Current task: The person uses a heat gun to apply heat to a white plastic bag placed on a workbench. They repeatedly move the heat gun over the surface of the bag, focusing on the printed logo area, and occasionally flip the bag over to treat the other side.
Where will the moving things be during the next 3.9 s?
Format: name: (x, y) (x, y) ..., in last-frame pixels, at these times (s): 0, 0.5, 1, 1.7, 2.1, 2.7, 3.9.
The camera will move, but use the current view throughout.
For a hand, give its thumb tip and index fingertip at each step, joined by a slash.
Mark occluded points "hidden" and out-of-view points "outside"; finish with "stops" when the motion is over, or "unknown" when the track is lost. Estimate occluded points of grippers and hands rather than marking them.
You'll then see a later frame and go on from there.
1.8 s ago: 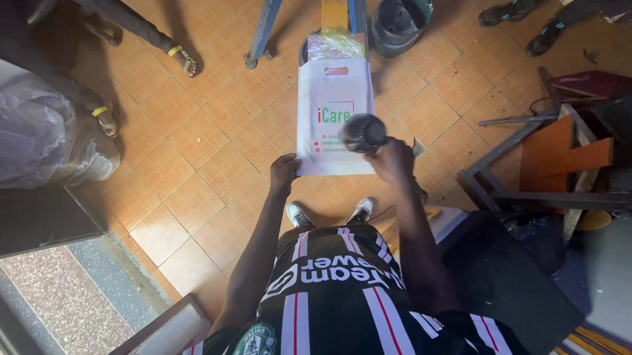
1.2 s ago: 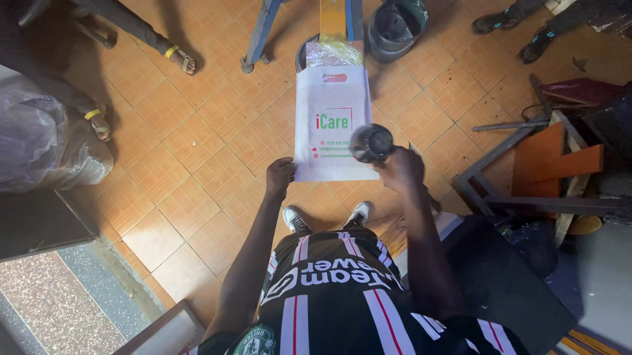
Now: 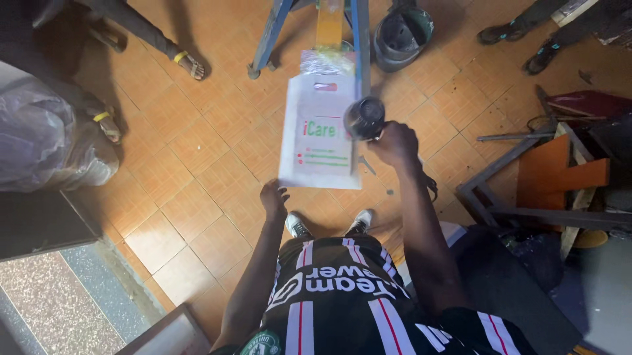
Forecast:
black hair dryer (heat gun): (365, 119) (368, 145) (448, 165) (382, 125) (376, 124) stops
white iCare printed bag: (321, 130) (191, 86) outside hidden hidden hidden hidden
white iCare printed bag: hidden (604, 45) (482, 102) (345, 129) (346, 129) (344, 129) (351, 131)
left hand: (277, 178)/(277, 177) (314, 181)/(313, 170) (345, 174)/(347, 168) (296, 168)/(295, 165) (307, 163)/(301, 158) (312, 163)/(310, 156) (316, 156)/(315, 151)
right hand: (370, 143)/(376, 140) (355, 167)/(364, 157) (418, 175)/(419, 180) (380, 148)/(389, 148) (376, 147)/(385, 145) (373, 142)/(382, 142) (373, 141)/(381, 139)

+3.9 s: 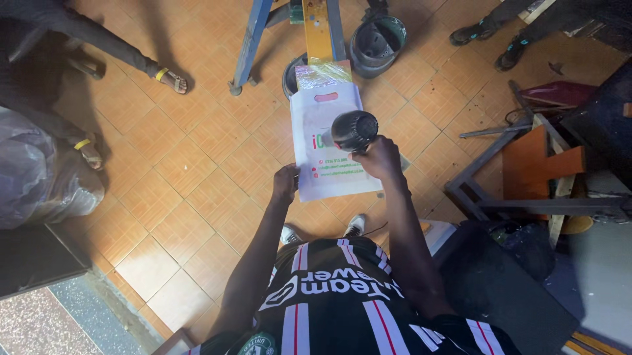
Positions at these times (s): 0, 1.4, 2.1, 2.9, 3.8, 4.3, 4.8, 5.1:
black hair dryer (heat gun): (354, 131) (379, 163) (370, 153) (330, 132) (420, 168) (423, 132) (362, 126) (356, 121)
white iCare printed bag: (333, 141) (330, 140) (330, 136) (307, 139) (105, 55) hidden hidden hidden
white iCare printed bag: hidden hidden hidden hidden (502, 86) (373, 139) (334, 141) (334, 141)
left hand: (301, 168)/(300, 164) (292, 177)/(296, 173) (291, 187)/(292, 183) (256, 193)/(254, 191) (324, 182)/(324, 177) (321, 178)/(318, 168) (274, 180)/(270, 174) (282, 175)/(279, 167)
right hand: (353, 150)/(361, 147) (386, 181)/(393, 180) (374, 175)/(385, 175) (335, 154)/(345, 149) (395, 179)/(392, 183) (411, 154)/(423, 157) (367, 149)/(373, 146) (364, 148)/(368, 144)

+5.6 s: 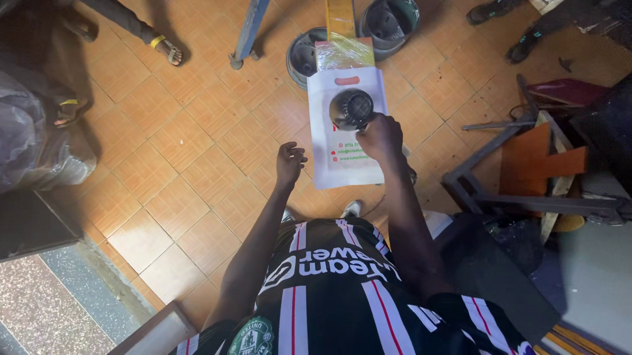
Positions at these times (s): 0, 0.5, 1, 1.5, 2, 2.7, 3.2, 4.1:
black hair dryer (heat gun): (352, 109) (361, 99) (376, 110) (370, 127) (373, 132) (374, 148) (363, 162) (347, 145)
white iCare printed bag: (348, 127) (348, 127) (348, 127) (350, 128) (349, 127) (347, 128) (346, 129) (334, 128)
left hand: (300, 153)/(294, 144) (303, 153)/(297, 144) (301, 155)/(295, 147) (308, 160)/(302, 151) (309, 163)/(304, 151) (307, 165)/(302, 153) (301, 166)/(297, 159) (283, 168)/(277, 158)
right hand: (363, 132)/(365, 130) (368, 123)/(371, 119) (384, 134)/(388, 131) (372, 149)/(378, 144) (371, 154)/(380, 150) (373, 167)/(382, 169) (365, 182)/(374, 182) (345, 166)/(357, 161)

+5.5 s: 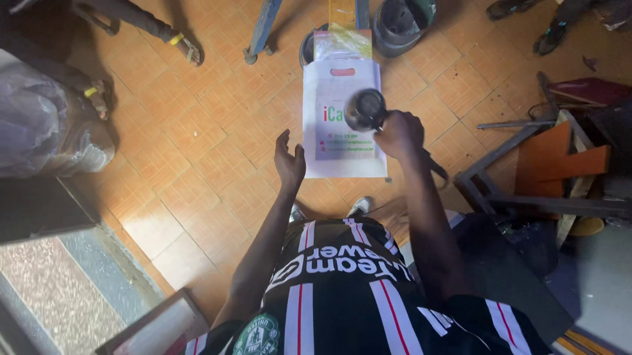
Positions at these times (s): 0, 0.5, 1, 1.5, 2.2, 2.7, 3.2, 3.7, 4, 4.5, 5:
black hair dryer (heat gun): (365, 110) (380, 142) (406, 126) (439, 141) (378, 110) (370, 104) (360, 113) (389, 112) (374, 108) (330, 102) (349, 121)
white iCare printed bag: (343, 118) (335, 115) (208, 83) outside hidden hidden hidden hidden hidden hidden hidden
white iCare printed bag: hidden hidden hidden (517, 71) (349, 115) (340, 115) (345, 115) (343, 115) (332, 115) stops
left hand: (299, 146)/(288, 131) (319, 147)/(309, 130) (340, 164)/(343, 162) (342, 157)/(344, 153) (321, 156)/(311, 151) (302, 155)/(293, 148) (306, 153)/(299, 144) (307, 154)/(300, 145) (297, 154)/(288, 145) stops
right hand: (379, 134)/(382, 131) (381, 163)/(391, 161) (388, 151)/(400, 140) (411, 159)/(412, 158) (374, 131)/(383, 131) (370, 129)/(376, 127) (360, 138)/(369, 133) (388, 134)/(395, 132) (373, 133)/(381, 132) (331, 125)/(338, 124) (347, 145)/(356, 144)

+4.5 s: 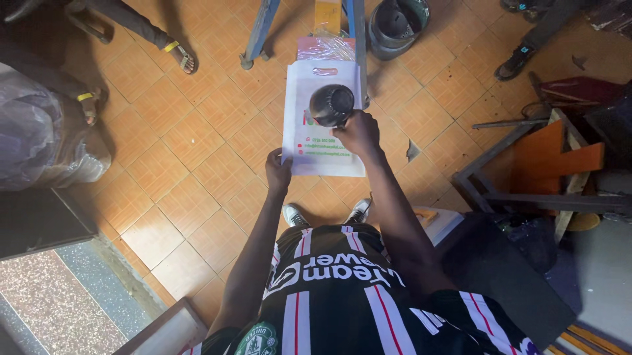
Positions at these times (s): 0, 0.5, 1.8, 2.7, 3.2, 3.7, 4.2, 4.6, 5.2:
black hair dryer (heat gun): (332, 106) (352, 124) (362, 152) (378, 155) (401, 155) (409, 154) (352, 150) (356, 111) (365, 121)
left hand: (290, 157)/(282, 148) (294, 158)/(285, 147) (289, 153)/(286, 149) (292, 154)/(283, 147) (298, 158)/(291, 153) (301, 162)/(291, 153) (297, 162)/(289, 153) (291, 161)/(286, 153) (300, 149)/(291, 134)
right hand: (334, 128)/(341, 127) (350, 147)/(359, 146) (363, 170)/(371, 170) (376, 176)/(388, 184) (400, 175)/(410, 186) (402, 176)/(415, 184) (355, 168)/(367, 169) (355, 133)/(365, 134) (363, 143)/(372, 141)

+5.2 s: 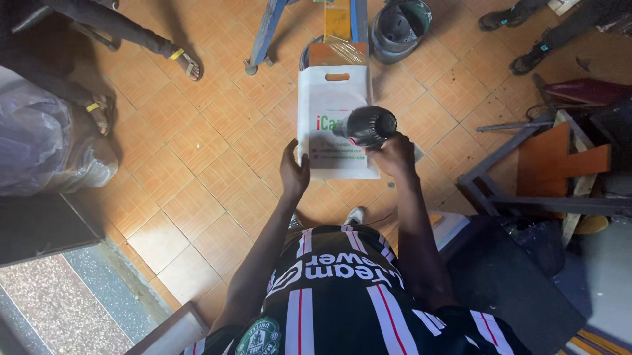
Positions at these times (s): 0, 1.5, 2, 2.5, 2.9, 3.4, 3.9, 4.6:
black hair dryer (heat gun): (369, 127) (369, 150) (360, 153) (372, 156) (393, 153) (369, 117) (337, 108) (348, 108)
white iCare printed bag: (336, 122) (324, 120) (218, 96) (128, 17) hidden hidden hidden hidden
white bag with red-only print: hidden hidden hidden (518, 77) (413, 110) (334, 124) (338, 124) (346, 124)
left hand: (305, 155)/(295, 140) (311, 168)/(312, 168) (323, 148)/(339, 146) (337, 143)/(345, 143) (347, 146)/(352, 147) (292, 153)/(288, 155) (301, 157)/(301, 155) (313, 164)/(309, 158)
right hand: (368, 148)/(376, 147) (365, 170)/(373, 170) (342, 168)/(346, 169) (353, 175)/(357, 178) (376, 168)/(382, 169) (356, 141)/(366, 132) (338, 134)/(350, 128) (357, 130)/(363, 127)

